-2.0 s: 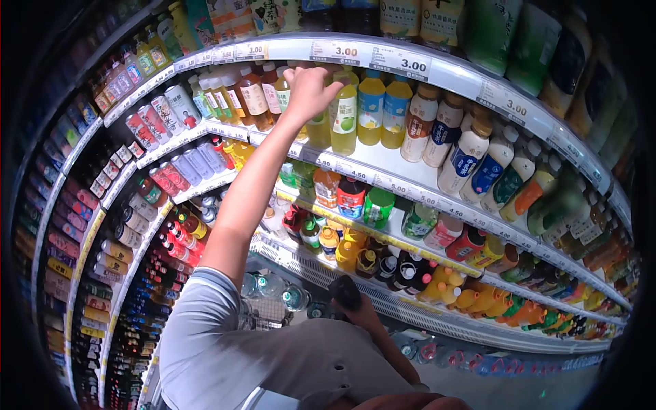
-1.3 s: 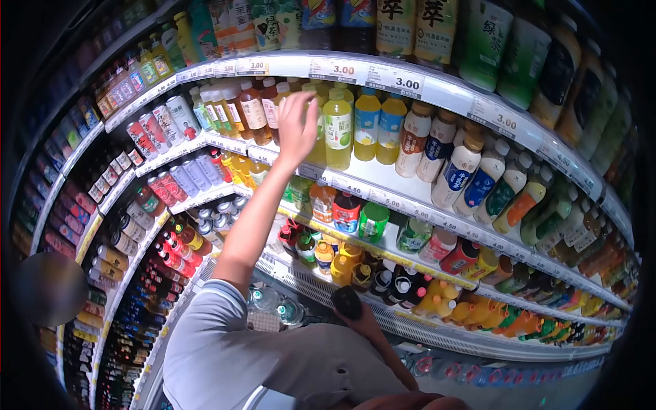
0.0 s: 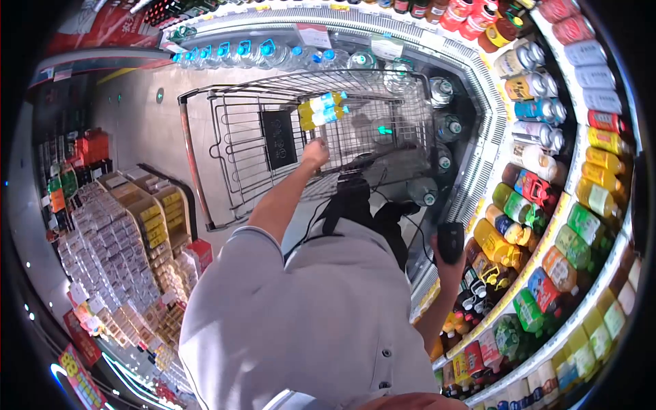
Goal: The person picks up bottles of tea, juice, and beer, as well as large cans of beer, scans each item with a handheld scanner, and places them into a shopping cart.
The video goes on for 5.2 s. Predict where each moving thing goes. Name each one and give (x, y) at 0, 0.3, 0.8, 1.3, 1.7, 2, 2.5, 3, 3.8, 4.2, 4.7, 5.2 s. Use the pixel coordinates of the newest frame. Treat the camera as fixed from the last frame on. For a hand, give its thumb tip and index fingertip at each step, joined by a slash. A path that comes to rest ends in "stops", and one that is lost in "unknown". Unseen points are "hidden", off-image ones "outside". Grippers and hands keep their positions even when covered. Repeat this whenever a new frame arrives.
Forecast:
black handheld barcode scanner: (450, 242) (439, 246) (416, 255) (385, 299) (364, 339) (356, 347) (355, 348) (383, 337) (454, 315) (464, 315) (454, 348) (442, 346)
yellow drink bottle with blue cap: (324, 117) (324, 117) (332, 138) (333, 162) (363, 266) (369, 308) (369, 303) (385, 294) (473, 286) (481, 293) (522, 391) (549, 393)
left hand: (326, 151)/(323, 144) (321, 127)/(318, 113) (331, 143)/(336, 132) (327, 140)/(352, 149) (371, 250)/(387, 261) (386, 302)/(388, 304) (382, 307)/(387, 297) (396, 290)/(403, 281) (491, 247)/(493, 266) (483, 300)/(500, 275) (515, 389)/(542, 381) (543, 397)/(560, 396)
right hand: (434, 241)/(439, 236) (420, 252)/(430, 237) (396, 257)/(407, 242) (368, 308)/(378, 297) (350, 345)/(364, 334) (342, 351)/(354, 342) (340, 351)/(352, 345) (368, 336)/(381, 331) (452, 312)/(451, 293) (453, 312)/(466, 299) (453, 344)/(459, 337) (439, 343)/(446, 337)

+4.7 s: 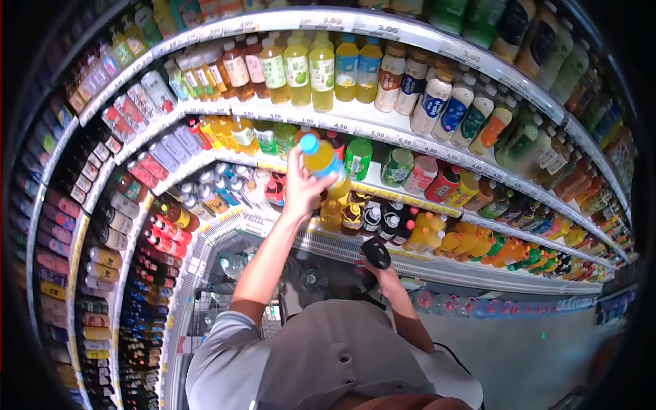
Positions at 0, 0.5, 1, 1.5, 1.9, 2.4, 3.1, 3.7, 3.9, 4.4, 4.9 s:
black handheld barcode scanner: (376, 253) (381, 266) (400, 268) (358, 259) (325, 298) (274, 333) (251, 346) (249, 341) (242, 332) (258, 344) (290, 314)
yellow drink bottle with blue cap: (325, 167) (370, 83) stops
yellow drink bottle with blue cap: (231, 355) (231, 355) (231, 355) (231, 355) (231, 355) (231, 355) (241, 347) (204, 335) (211, 329) (227, 332) (247, 312)
left hand: (335, 176)/(311, 144) (383, 86)/(363, 60) (379, 111)/(354, 93) (323, 248)/(317, 236) (258, 359)/(257, 358) (243, 357)/(242, 358) (236, 341)/(242, 343) (191, 334)/(199, 321) (200, 331)/(212, 318) (212, 326)/(222, 317) (245, 308)/(238, 294)
right hand: (363, 261)/(363, 253) (370, 275)/(369, 265) (391, 273)/(390, 266) (356, 272)/(353, 263) (335, 304)/(332, 300) (279, 340)/(274, 336) (250, 353)/(251, 350) (253, 355)/(243, 343) (241, 346)/(233, 331) (261, 355)/(260, 344) (285, 329)/(282, 316)

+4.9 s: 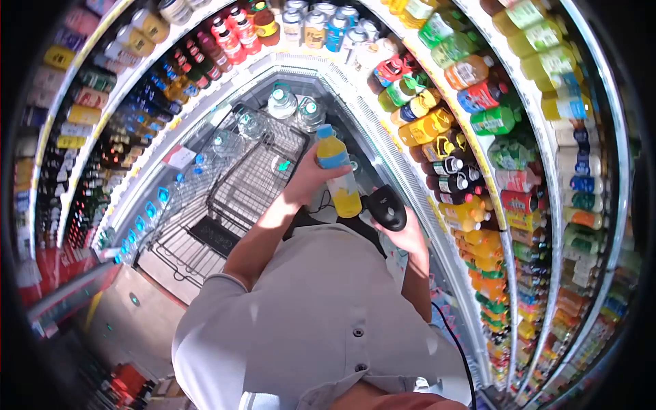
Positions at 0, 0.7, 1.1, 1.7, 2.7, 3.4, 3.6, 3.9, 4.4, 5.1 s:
black handheld barcode scanner: (387, 208) (476, 222) (501, 227) (489, 217) (455, 190) (352, 175) (328, 175) (294, 172) (258, 213) (250, 186)
wire shopping cart: (220, 210) (220, 210) (220, 210) (220, 210) (220, 210) (232, 217) (234, 219) (222, 226) (209, 240) (199, 236)
yellow drink bottle with blue cap: (338, 172) (477, 181) (562, 151) (574, 99) (562, 89) stops
left hand: (346, 168)/(340, 145) (495, 178)/(486, 156) (566, 167)/(575, 138) (581, 113)/(589, 93) (430, 133)/(435, 111) (289, 210)/(278, 222) (289, 209)/(281, 215) (284, 226)/(280, 216) (259, 253)/(259, 246) (233, 235)/(233, 240)
right hand: (371, 221)/(375, 204) (464, 223)/(471, 210) (494, 221)/(499, 214) (479, 218)/(484, 210) (446, 197)/(447, 186) (347, 190)/(350, 185) (320, 185)/(325, 179) (286, 180)/(296, 173) (257, 226)/(263, 214) (254, 196)/(257, 189)

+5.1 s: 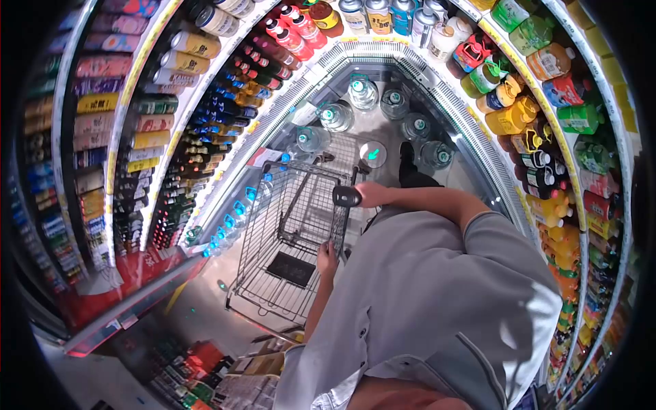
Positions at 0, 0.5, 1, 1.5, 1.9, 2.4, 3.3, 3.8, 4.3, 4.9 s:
black handheld barcode scanner: (346, 196) (408, 106) (359, 104) (320, 114) (295, 99) (323, 54) (443, 20) (450, 16) (422, 8) (292, 79)
wire shopping cart: (295, 241) (298, 221) (297, 223) (298, 236) (290, 246) (290, 295) stops
left hand: (331, 241)/(330, 244) (332, 219)/(325, 235) (337, 211)/(339, 228) (325, 213)/(327, 221) (306, 210)/(292, 224) (295, 195)/(275, 207) unknown
right hand: (352, 206)/(354, 198) (404, 116)/(408, 115) (358, 116)/(360, 110) (323, 123)/(325, 117) (294, 111)/(299, 106) (317, 67)/(320, 59) (425, 18)/(430, 16) (434, 12)/(440, 14) (404, 5)/(408, 3) (289, 104)/(279, 92)

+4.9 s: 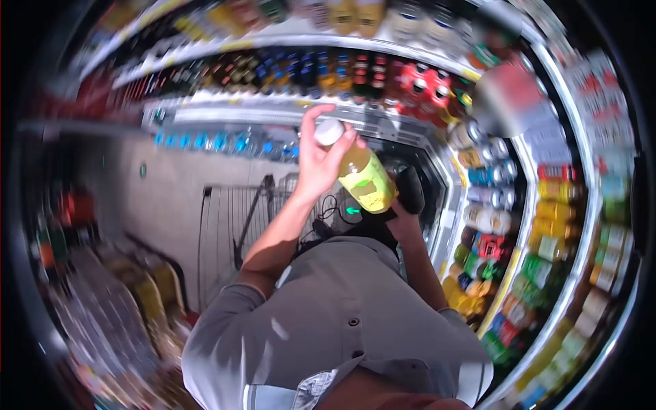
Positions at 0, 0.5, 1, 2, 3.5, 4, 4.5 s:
black handheld barcode scanner: (408, 190) (274, 214) (254, 253) (273, 254) (442, 212) (479, 230) (469, 221)
tea bottle with lime-green label: (358, 169) (244, 210) (234, 238) (266, 252) hidden hidden hidden
pale drink bottle with blue-green label: (623, 193) (623, 193) (623, 193) (623, 193) (623, 193) (618, 196) (612, 213)
left hand: (353, 135)/(335, 110) (202, 235)/(209, 215) (198, 240)/(213, 230) (257, 249)/(249, 247) (503, 176)/(507, 170) unknown
right hand: (384, 204)/(386, 178) (263, 235)/(259, 209) (261, 265)/(252, 252) (279, 267)/(277, 255) (431, 222)/(436, 213) (471, 231)/(471, 226) (460, 225)/(461, 219)

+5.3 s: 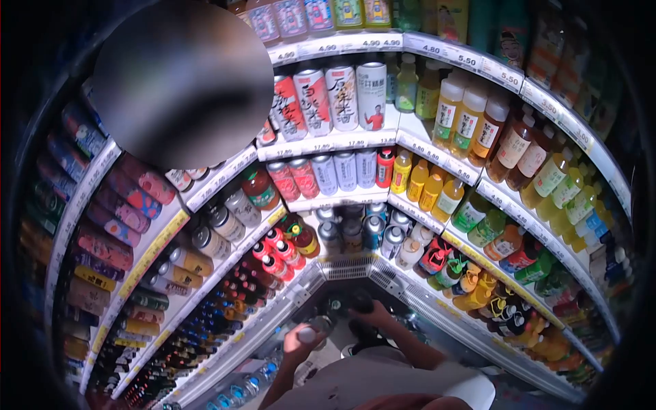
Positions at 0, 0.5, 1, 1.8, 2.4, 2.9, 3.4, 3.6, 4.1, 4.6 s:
black handheld barcode scanner: (361, 302) (279, 398) outside outside outside outside outside outside outside (294, 387)
pale drink bottle with blue-green label: (315, 329) outside outside outside outside outside outside outside outside outside
left hand: (325, 335)/(318, 331) outside outside outside outside outside outside outside outside outside
right hand: (351, 311)/(354, 308) outside/(288, 402) outside outside outside outside outside outside outside (295, 402)/(292, 391)

